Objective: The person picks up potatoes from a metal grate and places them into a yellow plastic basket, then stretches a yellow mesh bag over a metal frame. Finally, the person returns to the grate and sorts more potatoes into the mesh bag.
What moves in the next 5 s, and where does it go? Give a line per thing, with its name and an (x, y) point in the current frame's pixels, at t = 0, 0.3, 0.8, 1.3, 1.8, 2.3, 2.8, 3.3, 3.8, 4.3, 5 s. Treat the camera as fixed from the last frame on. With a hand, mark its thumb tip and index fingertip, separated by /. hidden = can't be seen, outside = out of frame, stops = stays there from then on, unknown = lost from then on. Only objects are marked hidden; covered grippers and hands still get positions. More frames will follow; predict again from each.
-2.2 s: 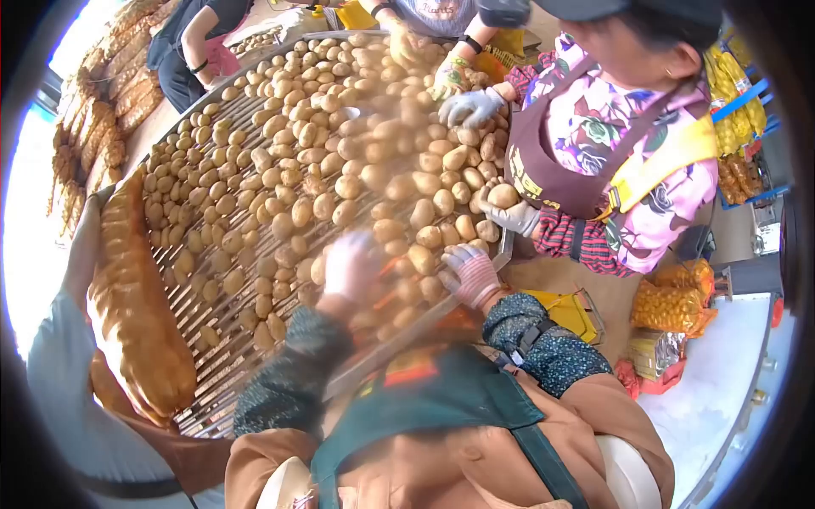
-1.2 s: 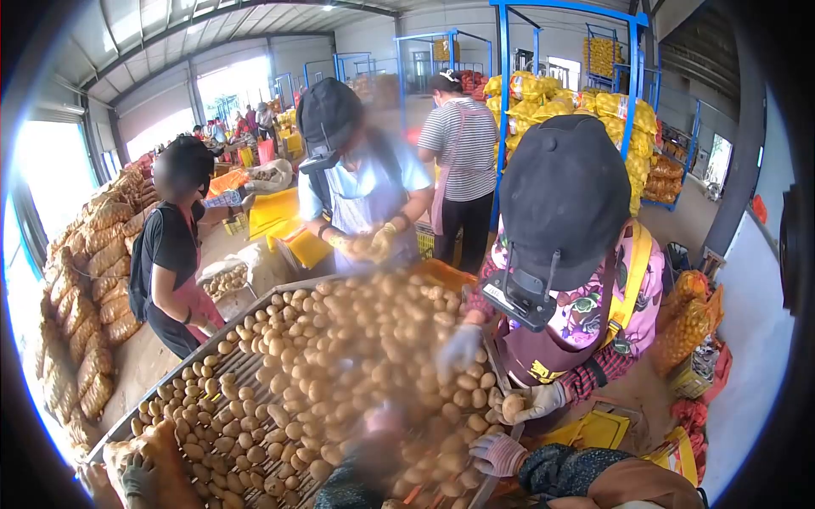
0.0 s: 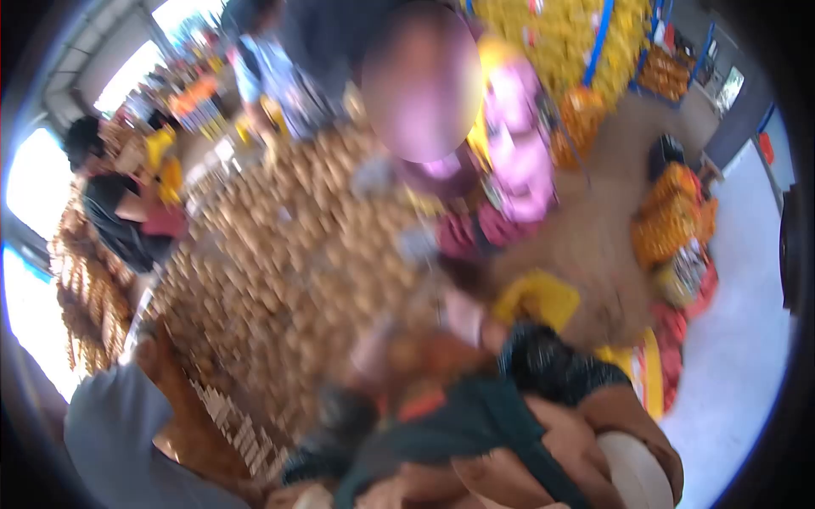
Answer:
round potato: hidden (433, 331) (497, 317) (510, 322) (532, 318) hidden hidden hidden hidden hidden hidden
round potato: hidden (482, 325) (516, 326) hidden hidden hidden hidden hidden hidden hidden hidden
oval potato: hidden hidden hidden hidden hidden hidden hidden hidden hidden (298, 272) (315, 295)
left hand: (406, 338)/(409, 320) (433, 320)/(436, 312) (483, 314)/(492, 301) (502, 323)/(500, 311) (474, 323)/(468, 309) (404, 349)/(401, 340) (347, 359)/(340, 348) (296, 298)/(293, 293) (343, 269)/(345, 258) (291, 272)/(304, 267) (306, 289)/(321, 288)
right hand: (428, 294)/(416, 290) (488, 306)/(471, 304) (523, 306)/(511, 306) (512, 336)/(507, 314) (533, 322)/(531, 316) (543, 313)/(539, 310) (423, 314)/(423, 307) (395, 298)/(388, 283) (392, 298)/(384, 282) (385, 282)/(379, 269) (357, 251)/(352, 241)

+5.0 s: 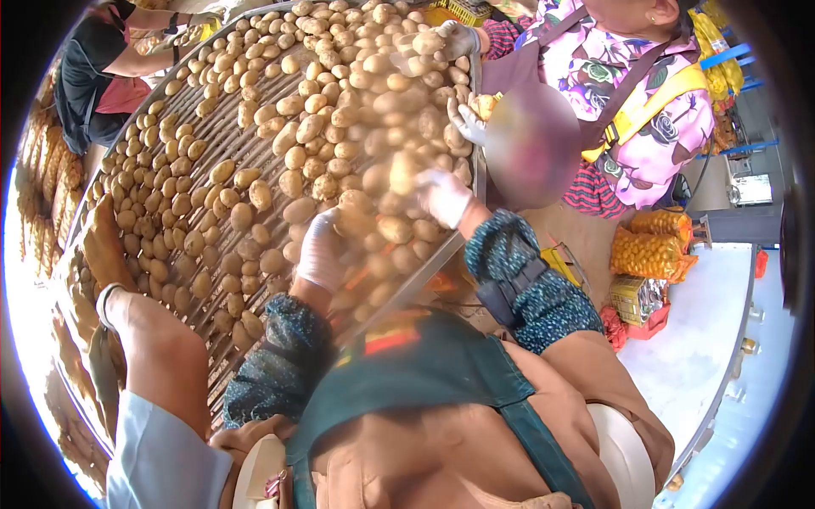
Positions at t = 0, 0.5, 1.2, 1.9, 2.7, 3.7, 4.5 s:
oval potato: (346, 221) (460, 264) (549, 302) hidden hidden hidden hidden
oval potato: (404, 173) (490, 236) (553, 289) hidden hidden hidden hidden
left hand: (335, 211)/(354, 211) (463, 263)/(457, 266) (408, 361)/(400, 353) (328, 331)/(296, 321) (241, 275)/(225, 277) (291, 147)/(273, 131) (304, 315)/(273, 333)
right hand: (416, 172)/(404, 152) (454, 289)/(445, 261) (559, 284)/(553, 285) (508, 294)/(505, 287) (424, 232)/(421, 210) (423, 217)/(422, 200) (443, 220)/(441, 207)

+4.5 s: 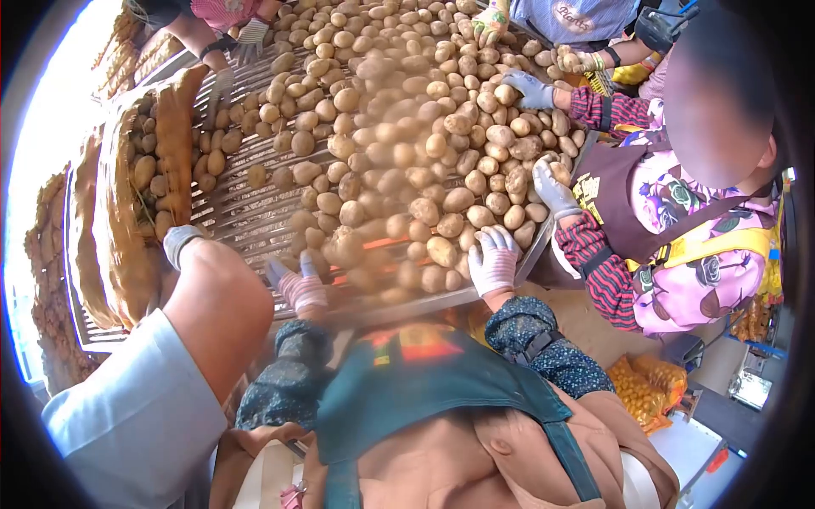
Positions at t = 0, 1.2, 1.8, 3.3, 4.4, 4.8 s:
left hand: (306, 255)/(270, 254) (397, 170)/(388, 147) (350, 175)/(336, 144) (312, 182)/(305, 167) (264, 121)/(266, 114) (259, 115)/(263, 111)
right hand: (473, 247)/(478, 235) (481, 250)/(493, 230) (481, 251)/(492, 228) (324, 161)/(311, 144) (336, 133)/(336, 144) (348, 113)/(344, 122)

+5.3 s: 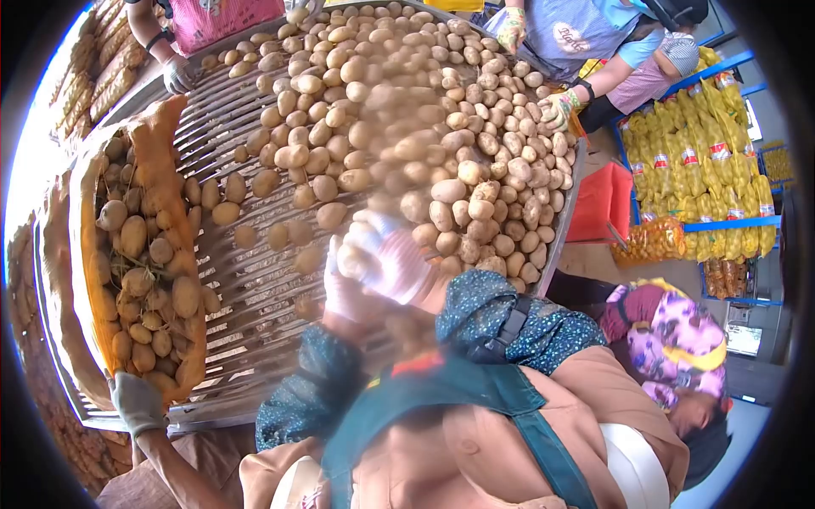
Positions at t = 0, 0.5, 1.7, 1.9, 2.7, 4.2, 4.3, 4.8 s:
large handful of potatoes: (357, 258) (334, 262) (329, 294) (332, 299) (337, 298) (544, 363) (555, 383) (565, 430)
brown potato: hidden hidden hidden hidden hidden (547, 379) (542, 399) hidden
left hand: (330, 236)/(365, 230) (296, 251)/(335, 236) (286, 286)/(322, 268) (292, 289)/(330, 274) (295, 284)/(333, 271) (558, 345)/(556, 354) (573, 367)/(568, 377) (579, 420)/(573, 431)
right hand: (349, 257)/(353, 236) (362, 155)/(368, 141) (335, 189)/(331, 171) (341, 194)/(325, 179) (336, 198)/(334, 182) (536, 394)/(550, 371) (532, 408)/(546, 394) (448, 470)/(454, 471)

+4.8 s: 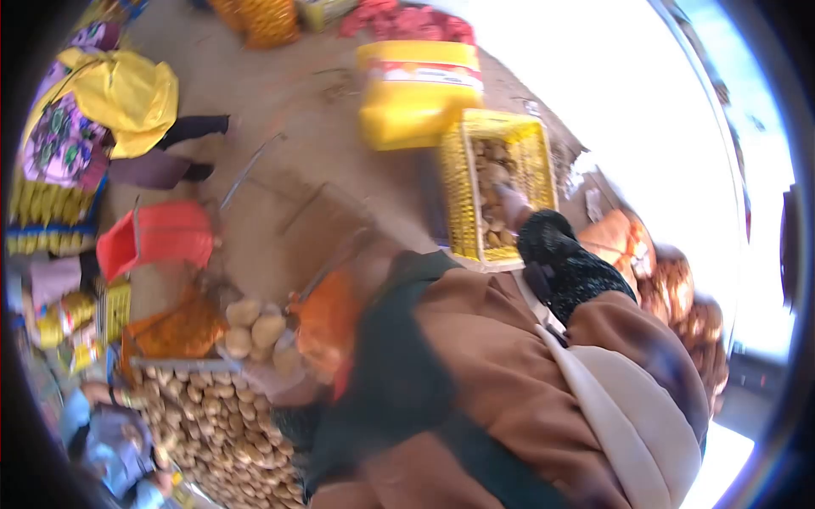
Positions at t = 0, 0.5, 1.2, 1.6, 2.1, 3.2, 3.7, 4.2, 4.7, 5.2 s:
large handful of potatoes: (257, 331) (239, 316) (180, 334) (89, 278) hidden hidden hidden hidden hidden hidden
small handful of potatoes: hidden (395, 173) (333, 246) (356, 248) (175, 254) hidden hidden hidden hidden hidden
yellow mesh bag: (420, 92) (420, 92) (420, 92) (420, 92) (420, 92) (420, 92) (418, 85) (417, 78) (412, 5) (344, 21)
left hand: (228, 338)/(244, 326) (207, 329)/(230, 300) (167, 346)/(167, 336) (112, 307)/(120, 283) (201, 338)/(206, 330) (299, 246)/(304, 246) (326, 212)/(328, 218) (329, 191)/(323, 192) (360, 97)/(311, 86) (365, 60)/(360, 53)
right hand: (486, 208)/(485, 192) (382, 147)/(371, 163) (315, 232)/(314, 247) (338, 229)/(335, 241) (164, 239)/(168, 250) (382, 102)/(396, 104) (402, 101)/(403, 101) (450, 86)/(450, 88) outside outside

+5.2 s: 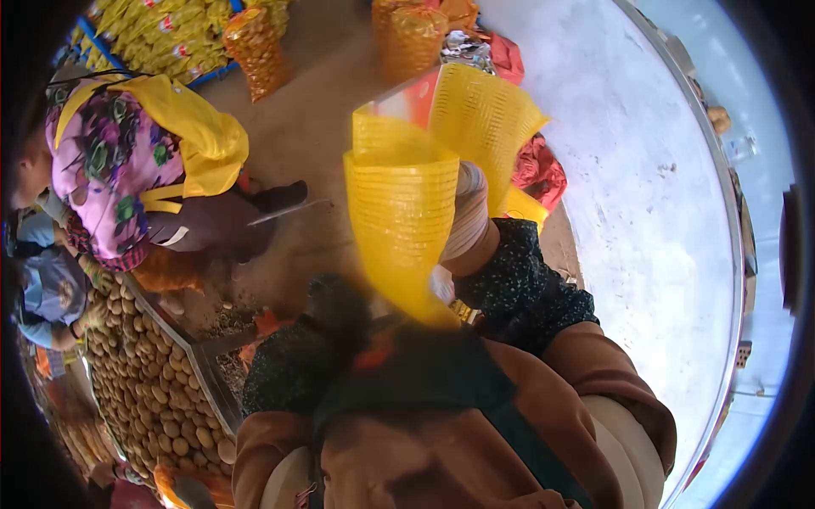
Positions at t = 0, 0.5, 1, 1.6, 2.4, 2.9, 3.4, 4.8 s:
yellow mesh bag: (427, 172) (415, 164) (416, 208) (366, 215) (362, 234) (302, 253) (282, 261) (318, 286)
left hand: (415, 231)/(420, 213) (338, 224)/(367, 214) (335, 249)/(339, 239) (300, 221)/(316, 211) (288, 251)/(296, 244) (228, 268)/(236, 258) (233, 272)/(243, 270) (268, 283)/(266, 268)
right hand: (457, 175)/(390, 159) (435, 156)/(384, 149) (453, 114)/(415, 106) (355, 270)/(344, 226) (324, 237)/(324, 238) (259, 261)/(269, 256) (243, 287)/(250, 281) (329, 250)/(326, 242)

